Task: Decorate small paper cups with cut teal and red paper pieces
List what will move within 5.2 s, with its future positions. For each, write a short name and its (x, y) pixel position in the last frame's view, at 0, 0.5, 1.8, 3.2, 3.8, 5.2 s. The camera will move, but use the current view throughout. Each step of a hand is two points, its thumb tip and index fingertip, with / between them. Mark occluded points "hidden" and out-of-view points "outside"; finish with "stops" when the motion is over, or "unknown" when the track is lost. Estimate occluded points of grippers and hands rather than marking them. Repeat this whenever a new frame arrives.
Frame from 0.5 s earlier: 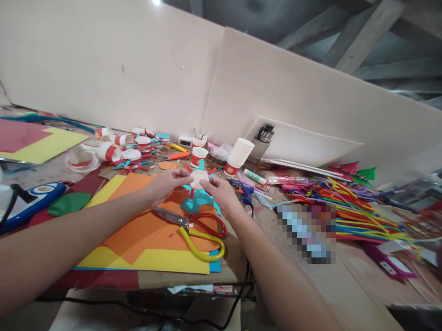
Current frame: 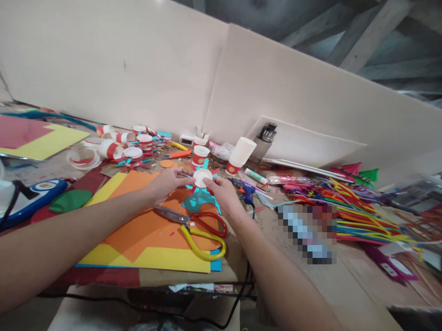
cut paper cup with teal and red strips: (202, 178) (203, 179) (202, 179) (195, 178) (193, 177) (202, 184)
left hand: (198, 180)/(194, 177) (198, 178)/(196, 179) (199, 179)/(200, 185) (193, 178)/(192, 180) (190, 177)/(190, 177) (204, 180)/(202, 183)
right hand: (203, 178)/(208, 188) (203, 178)/(209, 187) (203, 178)/(206, 187) (261, 208)/(255, 206) (288, 216)/(279, 218) (214, 179)/(213, 178)

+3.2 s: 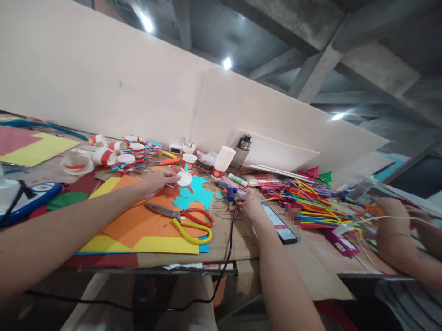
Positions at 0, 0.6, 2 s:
left hand: (183, 178)/(182, 181) (181, 177)/(180, 178) (193, 178)/(191, 182)
right hand: (241, 205)/(237, 204) (261, 207)/(255, 210) (201, 176)/(200, 176)

